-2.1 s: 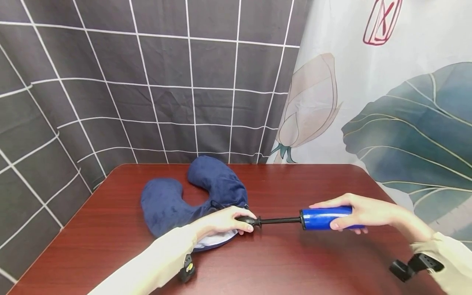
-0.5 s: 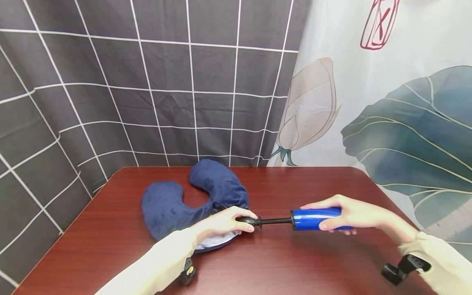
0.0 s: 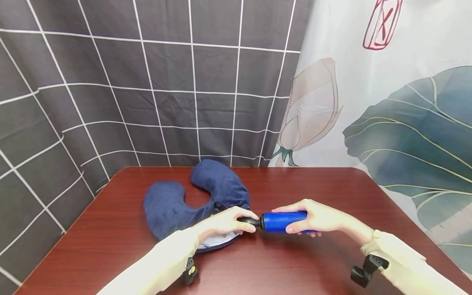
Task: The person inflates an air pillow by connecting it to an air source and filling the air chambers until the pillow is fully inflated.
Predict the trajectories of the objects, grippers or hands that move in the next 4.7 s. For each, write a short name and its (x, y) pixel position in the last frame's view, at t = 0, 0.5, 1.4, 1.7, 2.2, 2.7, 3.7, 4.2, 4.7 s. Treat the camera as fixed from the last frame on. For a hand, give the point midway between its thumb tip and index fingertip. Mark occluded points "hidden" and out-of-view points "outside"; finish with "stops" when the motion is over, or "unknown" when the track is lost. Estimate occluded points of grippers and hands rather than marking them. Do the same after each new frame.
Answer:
blue hand air pump: (279, 222) (308, 218) (279, 221) (293, 220) (313, 220) (286, 221) (311, 219) (292, 222) (285, 219)
right hand: (284, 223) (323, 217) (286, 220) (303, 220) (329, 217) (292, 221) (316, 220) (292, 222) (286, 220)

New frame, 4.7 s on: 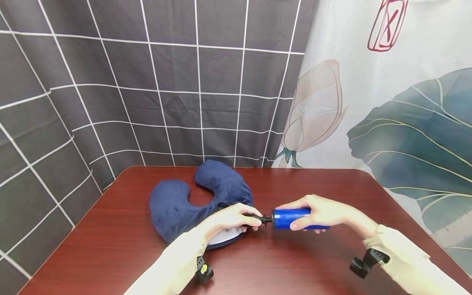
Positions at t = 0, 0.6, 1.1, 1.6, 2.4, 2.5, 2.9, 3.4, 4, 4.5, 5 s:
blue hand air pump: (288, 219) (318, 216) (286, 219) (293, 219) (305, 218) (297, 217) (283, 219) (312, 215) (292, 217) (291, 217) (317, 215)
right hand: (288, 221) (328, 215) (286, 220) (297, 218) (310, 216) (301, 217) (283, 219) (323, 213) (295, 216) (297, 217) (331, 214)

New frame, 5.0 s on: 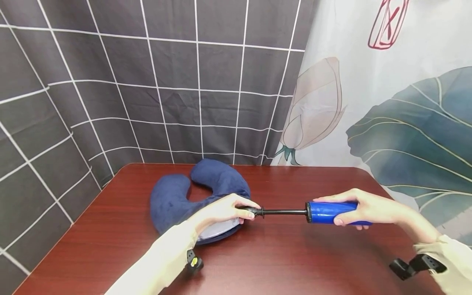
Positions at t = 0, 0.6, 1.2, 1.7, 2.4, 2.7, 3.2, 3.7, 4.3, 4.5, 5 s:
blue hand air pump: (316, 213) (281, 213) (305, 208) (313, 205) (287, 206) (305, 206) (315, 204) (284, 207) (313, 200) (320, 200) (290, 203)
left hand: (260, 215) (262, 216) (260, 211) (262, 209) (265, 209) stops
right hand: (330, 212) (283, 214) (318, 208) (326, 205) (293, 206) (318, 205) (330, 202) (291, 208) (330, 197) (341, 197) (299, 201)

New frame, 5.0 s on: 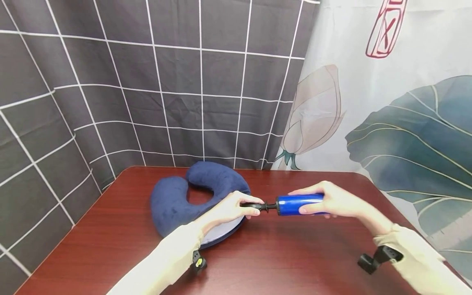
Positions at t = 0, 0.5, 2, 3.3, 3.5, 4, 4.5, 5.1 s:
blue hand air pump: (291, 206) (292, 206) (293, 205) (282, 206) (289, 209) (320, 208) (286, 208) (312, 212)
right hand: (299, 204) (305, 205) (309, 203) (284, 209) (292, 211) (335, 207) (289, 208) (325, 213)

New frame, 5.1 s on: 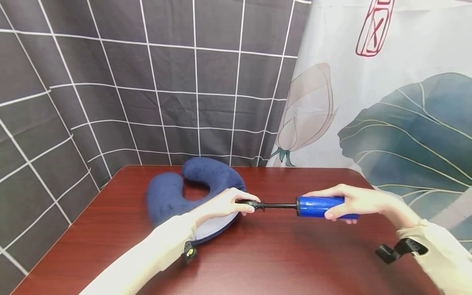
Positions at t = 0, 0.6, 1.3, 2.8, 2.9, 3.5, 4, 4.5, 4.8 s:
blue hand air pump: (306, 206) (292, 203) (298, 203) (311, 201) (312, 201) (276, 200) (285, 204) (311, 200) (289, 199)
right hand: (319, 206) (301, 202) (313, 203) (331, 200) (334, 201) (283, 201) (290, 204) (327, 199) (297, 198)

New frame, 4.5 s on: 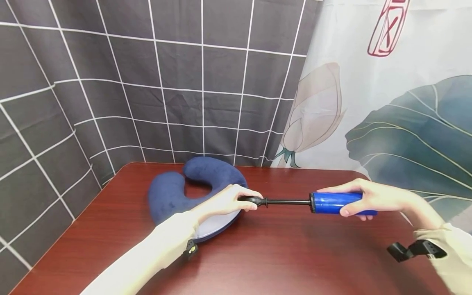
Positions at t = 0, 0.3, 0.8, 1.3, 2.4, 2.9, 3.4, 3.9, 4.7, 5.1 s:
blue hand air pump: (317, 202) (294, 201) (285, 203) (318, 205) (279, 202) (280, 204) (278, 204) (278, 206) (278, 212) (279, 218)
left hand: (263, 206) (263, 205) (263, 205) (263, 206) (261, 205) (258, 199) (240, 196) (225, 205) (220, 198) (224, 204)
right hand: (334, 202) (303, 201) (292, 205) (339, 206) (283, 204) (283, 202) (283, 204) (280, 205) (269, 213) (269, 218)

